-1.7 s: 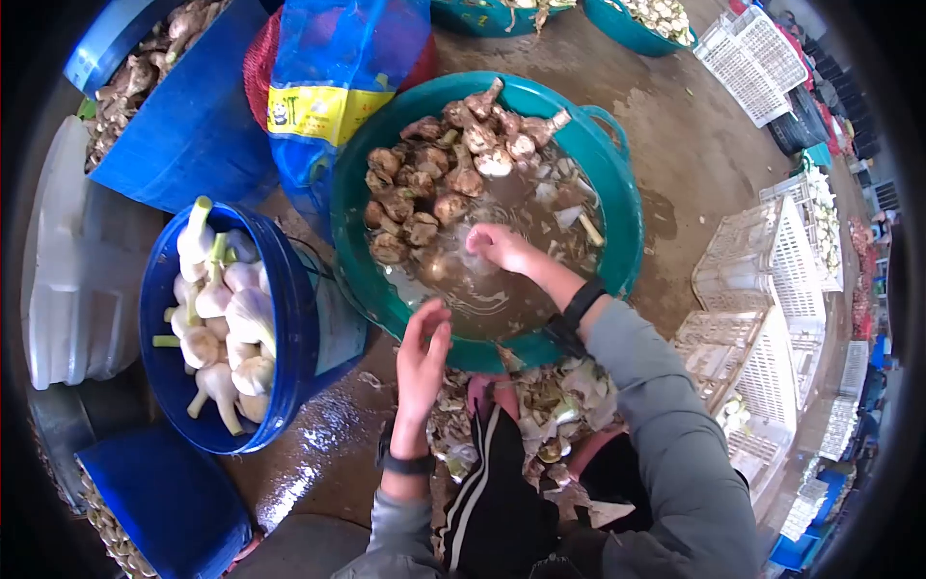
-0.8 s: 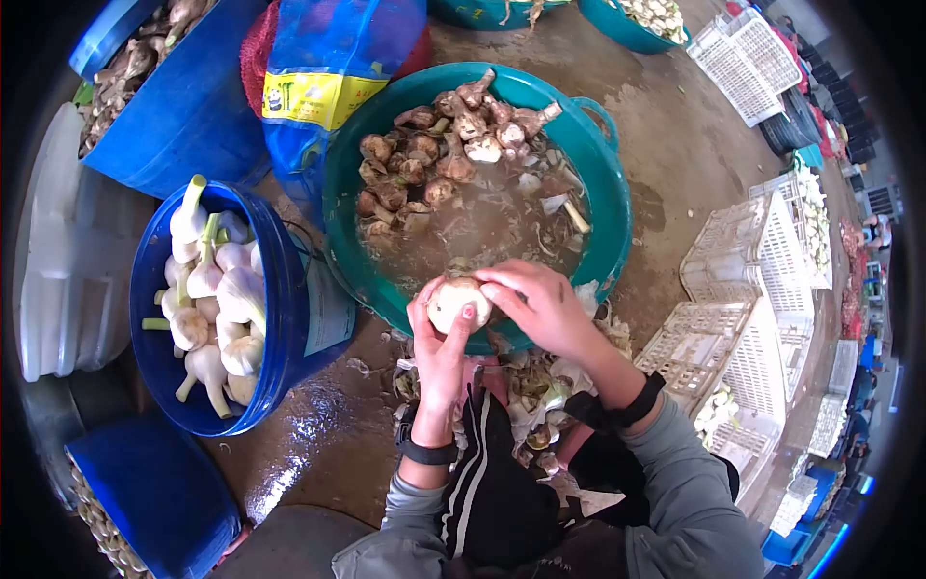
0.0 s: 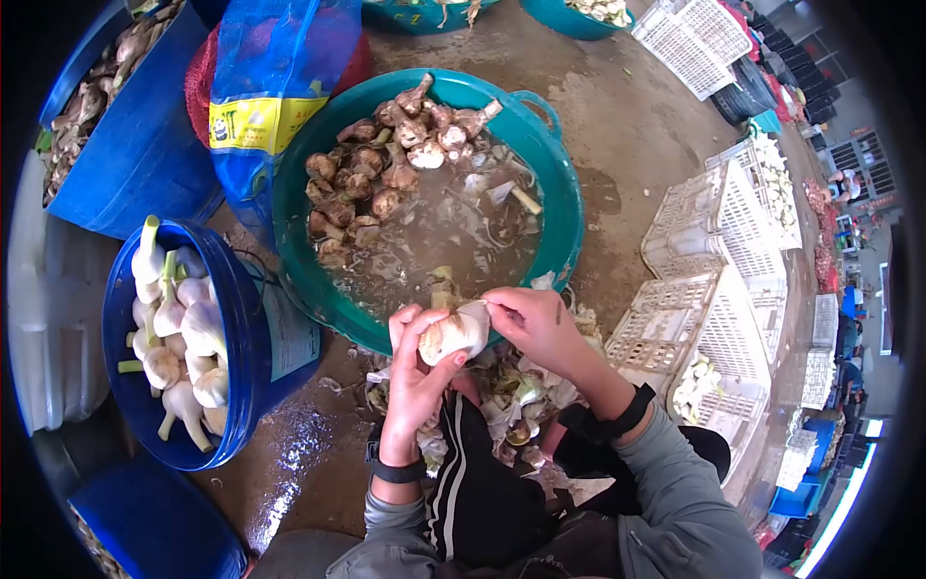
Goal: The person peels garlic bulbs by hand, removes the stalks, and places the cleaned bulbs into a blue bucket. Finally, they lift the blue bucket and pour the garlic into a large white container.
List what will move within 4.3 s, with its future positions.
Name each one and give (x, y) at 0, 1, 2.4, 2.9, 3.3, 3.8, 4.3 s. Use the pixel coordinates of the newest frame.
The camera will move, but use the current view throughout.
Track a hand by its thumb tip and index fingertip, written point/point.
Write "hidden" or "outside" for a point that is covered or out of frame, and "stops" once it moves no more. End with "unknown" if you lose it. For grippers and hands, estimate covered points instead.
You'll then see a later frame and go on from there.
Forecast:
garlic bulb with stalk: (453, 334) (452, 356) (177, 264) stops
garlic bulb with stalk: hidden hidden (404, 246) (415, 306) (421, 315) (423, 316) (420, 335)
left hand: (467, 357)/(443, 314) (463, 390)/(453, 321) (401, 323)/(399, 300) (419, 320)/(385, 290) (439, 325)/(394, 289) (441, 330)/(395, 294) (395, 337)/(394, 300)
right hand: (495, 313)/(490, 302) (478, 355)/(470, 346) (410, 248)/(402, 225) (447, 308)/(436, 271) (456, 309)/(441, 279) (455, 306)/(447, 287) (513, 301)/(502, 278)

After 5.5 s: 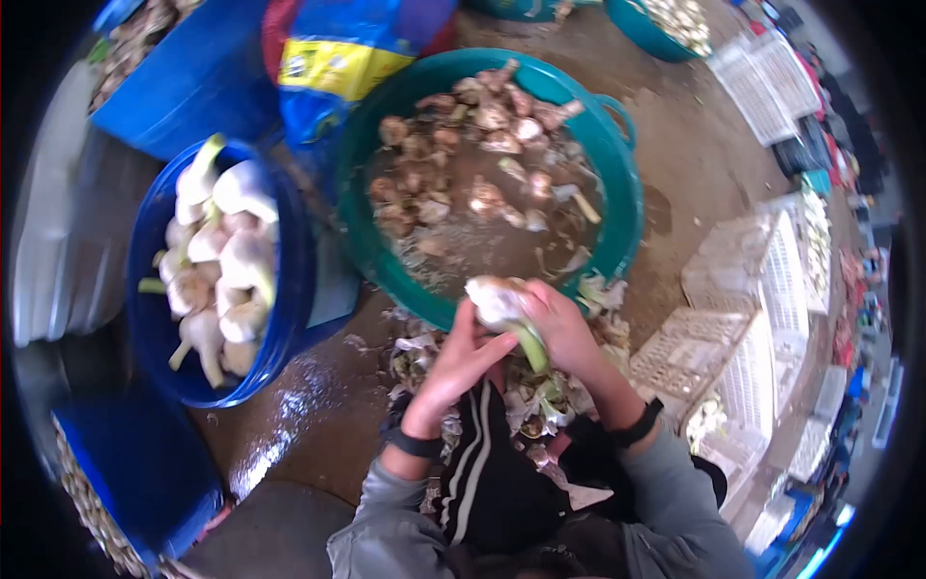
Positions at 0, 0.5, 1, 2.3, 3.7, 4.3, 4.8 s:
garlic bulb with stalk: (496, 303) (311, 316) (160, 232) stops
garlic bulb with stalk: hidden hidden (476, 227) (477, 321) (507, 306) (483, 322) (317, 339)
left hand: (515, 336)/(491, 289) (313, 379)/(247, 316) (436, 277)/(443, 266) (460, 309)/(463, 277) (503, 356)/(483, 311) (499, 351)/(483, 301) (387, 381)/(292, 310)
right hand: (526, 301)/(514, 300) (588, 362)/(592, 355) (489, 245)/(492, 219) (544, 310)/(534, 280) (521, 312)/(513, 303) (513, 318)/(494, 311) (592, 333)/(585, 328)

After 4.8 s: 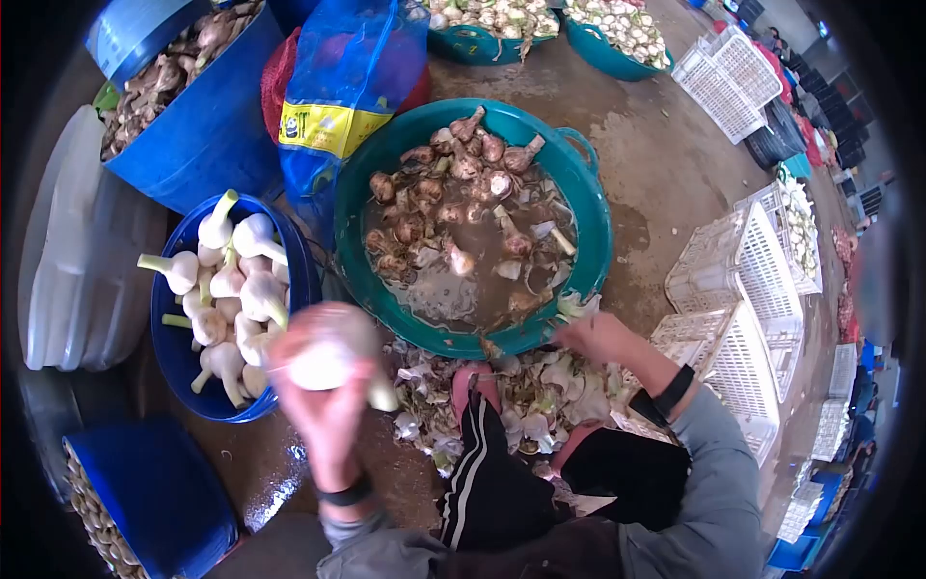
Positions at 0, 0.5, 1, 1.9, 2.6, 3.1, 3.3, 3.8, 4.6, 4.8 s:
garlic bulb with stalk: (324, 356) (236, 259) stops
garlic bulb with stalk: hidden hidden (466, 317) (460, 338) (466, 342) (449, 349) (451, 357) (445, 359) (434, 273) (239, 285)
left hand: (376, 365)/(306, 315) (444, 333)/(432, 297) (475, 326)/(448, 297) (460, 331)/(447, 307) (478, 341)/(453, 307) (460, 342)/(441, 305) (469, 360)/(460, 320) (415, 339)/(458, 316) (371, 262)/(394, 267) (183, 281)/(201, 272)
right hand: (568, 340)/(563, 338) (513, 257)/(510, 246) (490, 310)/(480, 286) (558, 289)/(555, 273) (500, 323)/(503, 317) (476, 350)/(472, 334) (480, 355)/(485, 358) (476, 333)/(459, 351) (531, 370)/(522, 354) (560, 392)/(556, 384)

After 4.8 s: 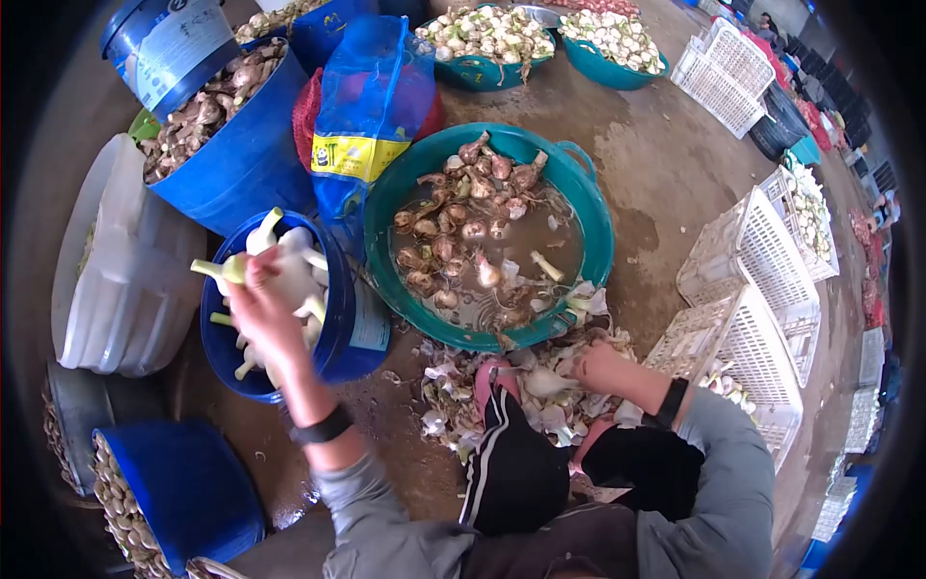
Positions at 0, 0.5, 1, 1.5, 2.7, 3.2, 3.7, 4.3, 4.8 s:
garlic bulb with stalk: (285, 281) (303, 291) stops
garlic bulb with stalk: hidden (475, 271) (481, 310) (483, 337) (472, 322) (464, 333) (460, 334) (227, 318) (227, 318)
garlic bulb with stalk: hidden hidden hidden hidden hidden hidden hidden (507, 239) (490, 279)
left hand: (248, 259)/(261, 257) (467, 304)/(445, 278) (490, 315)/(466, 272) (495, 337)/(475, 292) (488, 323)/(470, 295) (436, 293)/(443, 276) (433, 291)/(444, 280) (259, 256)/(223, 222) (502, 300)/(477, 261)
right hand: (567, 374)/(563, 366) (473, 255)/(466, 254) (494, 288)/(483, 274) (534, 279)/(536, 275) (492, 298)/(487, 311) (482, 302)/(476, 288) (477, 326)/(467, 315) (510, 246)/(500, 229) (499, 282)/(492, 269)

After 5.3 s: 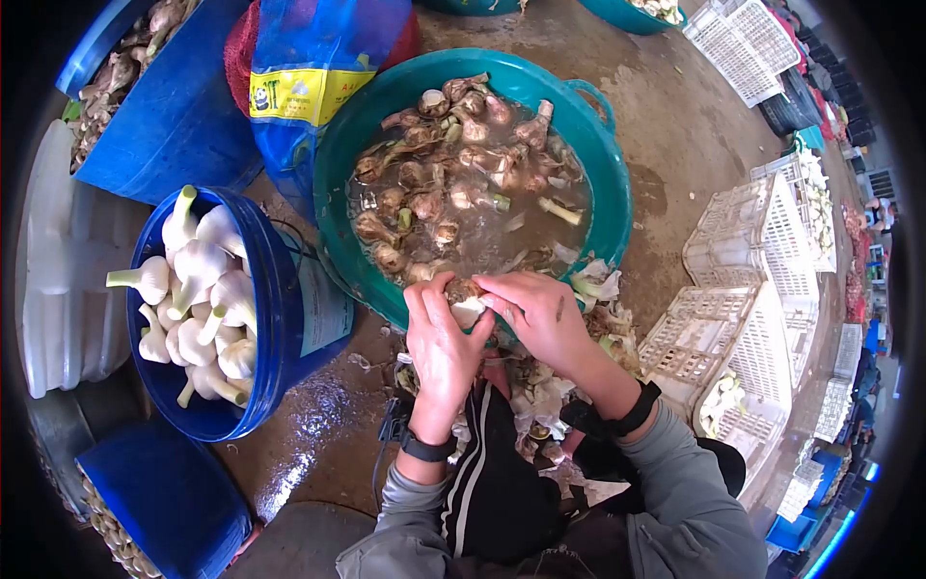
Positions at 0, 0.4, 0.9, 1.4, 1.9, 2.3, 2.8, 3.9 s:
garlic bulb with stalk: (464, 301) (473, 321) (468, 324) (483, 305) (449, 285) hidden hidden hidden
garlic bulb with stalk: hidden hidden hidden hidden hidden hidden (476, 267) (472, 329)
left hand: (483, 313)/(448, 274) (490, 332)/(462, 290) (483, 346)/(468, 287) (482, 338)/(457, 274) (405, 276)/(428, 254) (644, 340)/(658, 295) (466, 277)/(485, 260) (454, 342)/(463, 296)
right hand: (493, 301)/(483, 279) (535, 284)/(535, 275) (494, 336)/(492, 319) (515, 296)/(488, 310) (581, 379)/(584, 381) (545, 256)/(537, 236) (498, 273)/(486, 239) (572, 277)/(572, 273)

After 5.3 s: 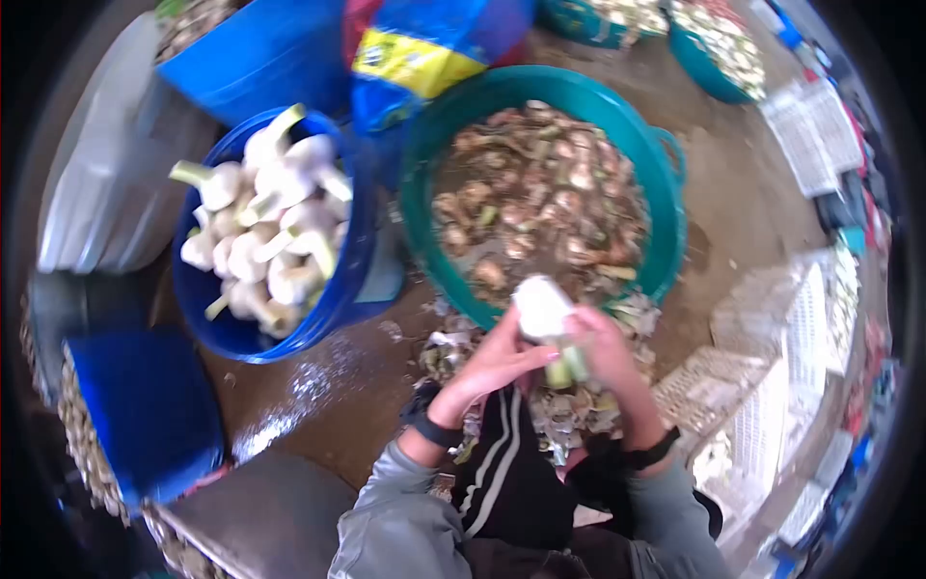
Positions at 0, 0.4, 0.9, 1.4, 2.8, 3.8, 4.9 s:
garlic bulb with stalk: (543, 308) (361, 305) (221, 292) stops
garlic bulb with stalk: hidden hidden (562, 257) (539, 294) (595, 355) (722, 409) (751, 448)
left hand: (554, 351)/(545, 306) (437, 344)/(398, 291) (515, 280)/(520, 271) (552, 318)/(525, 262) (563, 328)/(574, 297) (715, 436)/(720, 369) (783, 439)/(777, 410)
right hand: (563, 321)/(556, 327) (616, 362)/(613, 360) (583, 272)/(581, 260) (567, 291)/(560, 268) (646, 404)/(653, 397) (677, 444)/(746, 385) (778, 521)/(807, 459)

